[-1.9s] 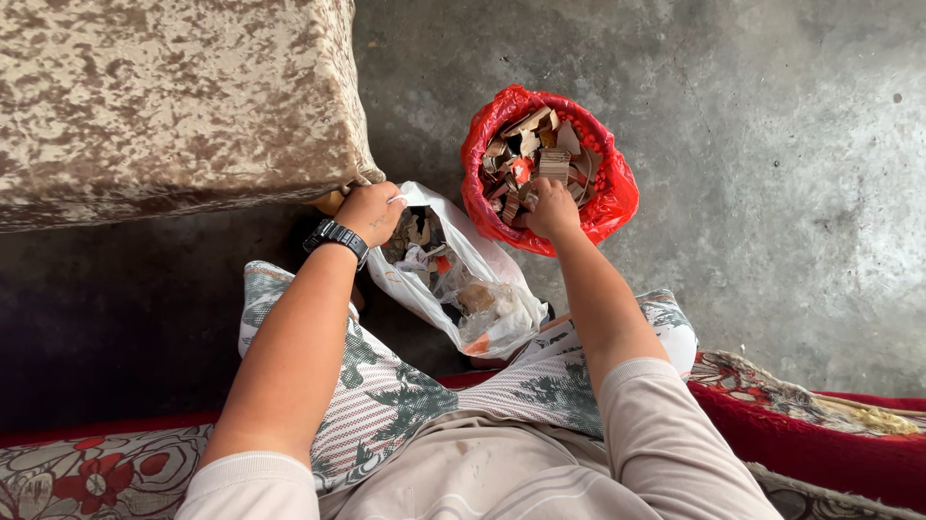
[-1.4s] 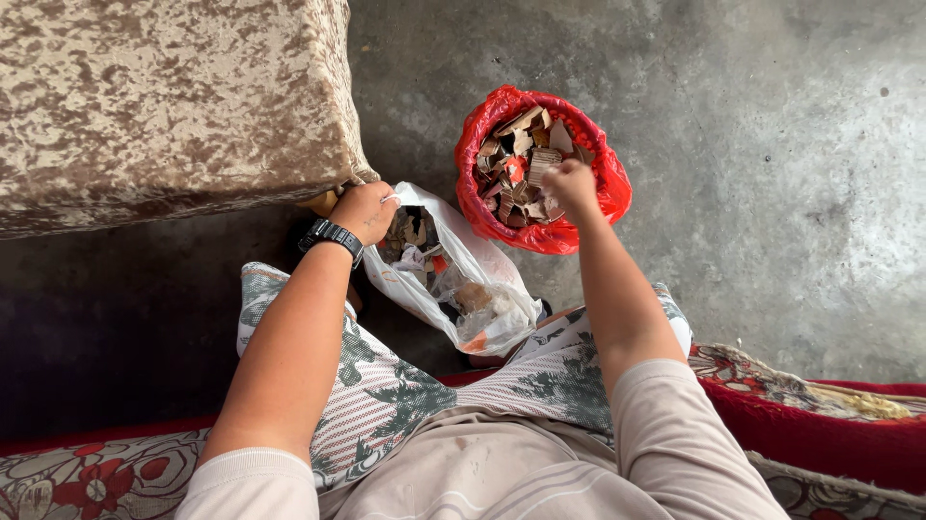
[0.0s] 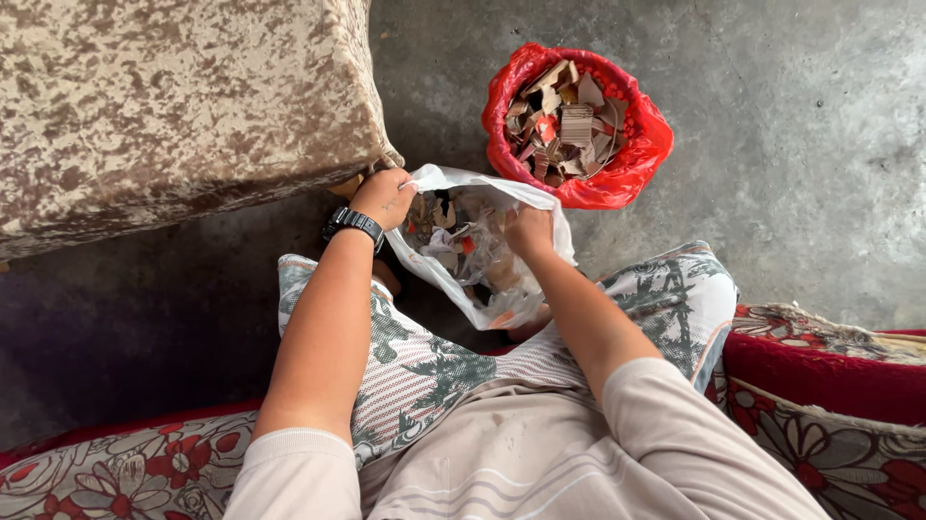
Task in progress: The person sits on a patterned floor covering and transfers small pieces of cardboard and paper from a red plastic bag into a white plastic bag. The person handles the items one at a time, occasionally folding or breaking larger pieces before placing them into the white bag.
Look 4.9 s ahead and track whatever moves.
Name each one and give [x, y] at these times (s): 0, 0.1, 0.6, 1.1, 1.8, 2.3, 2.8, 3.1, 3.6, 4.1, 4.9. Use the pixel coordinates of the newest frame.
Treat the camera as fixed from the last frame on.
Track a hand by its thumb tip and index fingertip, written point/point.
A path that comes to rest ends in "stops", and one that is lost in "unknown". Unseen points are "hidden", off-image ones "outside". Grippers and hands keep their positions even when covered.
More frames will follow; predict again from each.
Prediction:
corrugated cardboard piece: [576, 126] [576, 126] [576, 126] [576, 126] [576, 126] [570, 125] [621, 106] [622, 122] [605, 135] [603, 129] [517, 179]
right hand: [508, 208]/[519, 195] [498, 215]/[508, 196] [516, 282]/[518, 248] [499, 201]/[503, 196] [557, 170]/[563, 120] [564, 134]/[566, 129] [616, 113]/[616, 86] [621, 132]/[622, 99] [609, 127]/[607, 119] [616, 87]/[613, 129] [508, 164]/[531, 196]

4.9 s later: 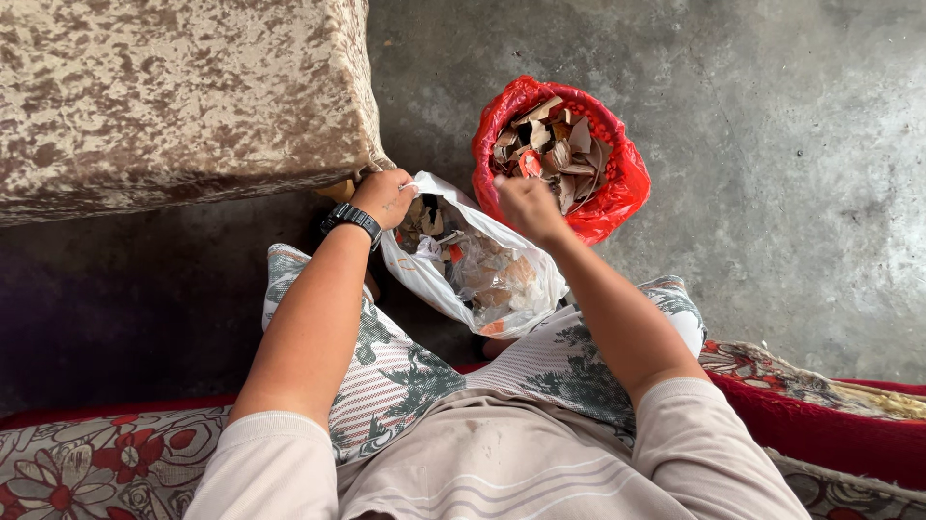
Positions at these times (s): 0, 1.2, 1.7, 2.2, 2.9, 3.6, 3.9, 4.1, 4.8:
small paper scrap: hidden hidden hidden [561, 149] [581, 135] [592, 146] [586, 146] [561, 148] [448, 240]
right hand: [499, 179]/[518, 213] [517, 172]/[512, 157] [520, 187]/[521, 175] [561, 163]/[567, 145] [588, 138]/[584, 131] [621, 105]/[601, 148] [608, 108]/[590, 144] [579, 120]/[568, 114] [453, 234]/[464, 245]

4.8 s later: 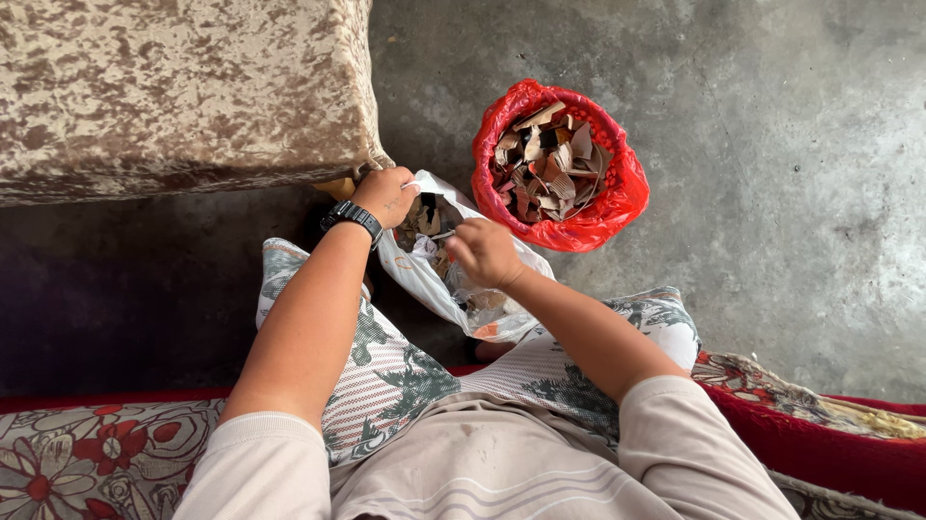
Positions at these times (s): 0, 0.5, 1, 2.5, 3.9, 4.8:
small pale paper scrap: hidden hidden hidden [563, 154] [507, 163] [442, 252]
right hand: [454, 240]/[464, 250] [465, 218]/[467, 215] [525, 187]/[533, 178] [555, 161]/[561, 160] [503, 161]/[510, 199] [444, 259]/[444, 253]

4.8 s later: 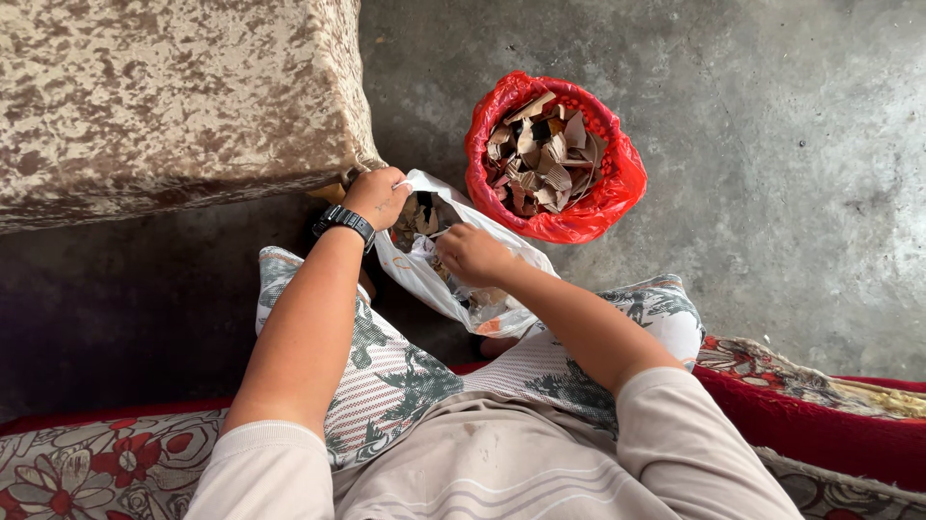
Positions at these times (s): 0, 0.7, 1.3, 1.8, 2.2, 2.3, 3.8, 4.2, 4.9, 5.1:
white plastic bag: [460, 260] [466, 255] [474, 252] [467, 252] [466, 251] [465, 254] [471, 257] [471, 253] [480, 251] [478, 250]
small cardboard scrap: hidden hidden hidden [568, 163] [575, 148] [578, 145] [560, 150] [508, 192] hidden hidden
left hand: [408, 184]/[403, 184] [409, 182]/[405, 184] [432, 198]/[433, 203] [450, 213]/[452, 215] [452, 214]/[454, 218] [453, 217]/[456, 220] [441, 195]/[440, 195] [444, 187]/[436, 181] stops
right hand: [442, 256]/[442, 249] [541, 166]/[547, 154] [546, 203]/[552, 197] [551, 178]/[566, 180] [570, 142]/[579, 153] [578, 128]/[598, 129] [579, 139]/[562, 144] [503, 195]/[504, 204] [547, 158]/[549, 133] [565, 165]/[558, 119]

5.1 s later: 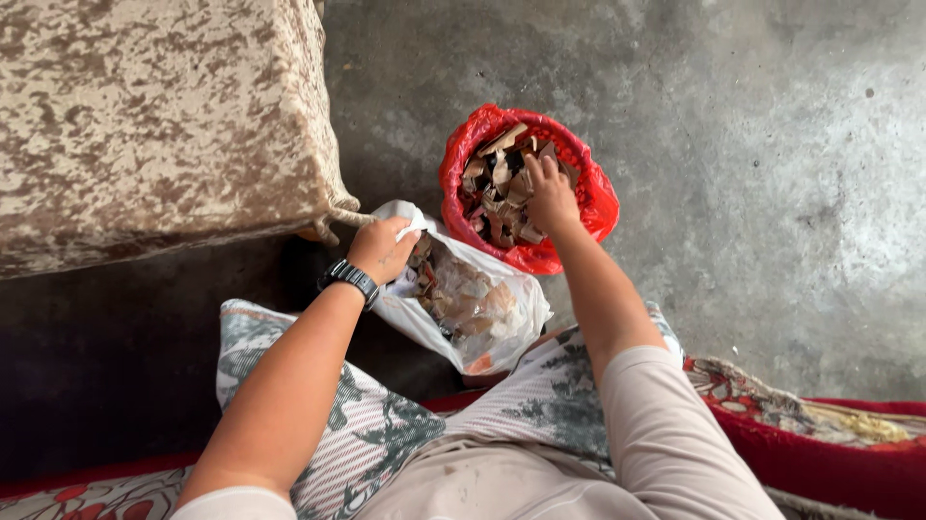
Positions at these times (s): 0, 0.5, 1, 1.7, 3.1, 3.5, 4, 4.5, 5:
folded cardboard strip: hidden [529, 196] [570, 155] [591, 165] [480, 236] [422, 257] hidden hidden hidden
right hand: [539, 199]/[531, 155] [535, 221]/[526, 200] [553, 169]/[570, 132] [569, 183]/[590, 142] [465, 237]/[462, 231] [423, 249]/[423, 249] [492, 192]/[498, 187] [519, 228]/[521, 190] [545, 195]/[547, 161]

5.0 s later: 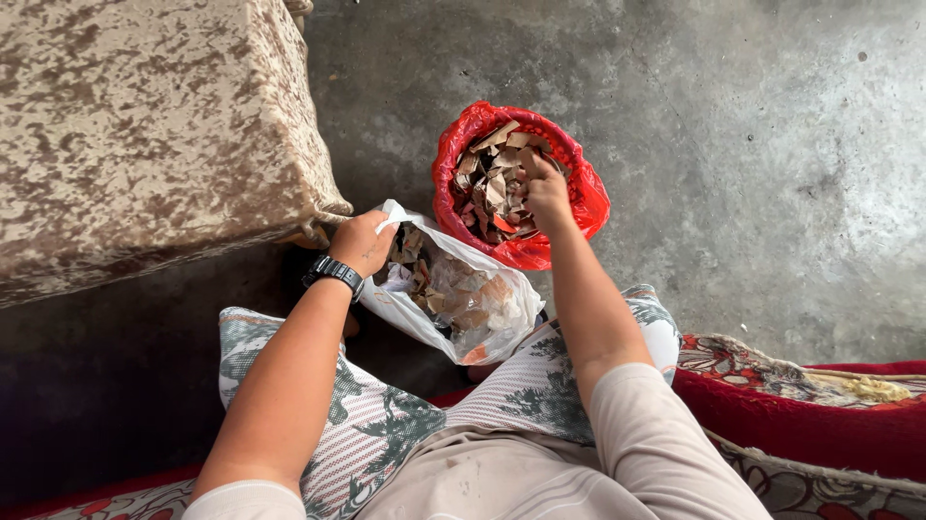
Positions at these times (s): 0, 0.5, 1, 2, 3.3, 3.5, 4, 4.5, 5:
pale cardboard piece: [532, 166] [535, 156] [540, 180] [410, 275] hidden hidden hidden hidden hidden
small brown cardboard scrap: hidden hidden hidden hidden [523, 189] [545, 161] [545, 175] [531, 166] [537, 159]
right hand: [530, 185]/[529, 150] [530, 149]/[544, 153] [531, 187]/[541, 161] [400, 279]/[410, 269] [519, 196]/[513, 191] [538, 162]/[543, 161] [549, 175]/[542, 162] [538, 150]/[536, 151] [541, 143]/[533, 144]

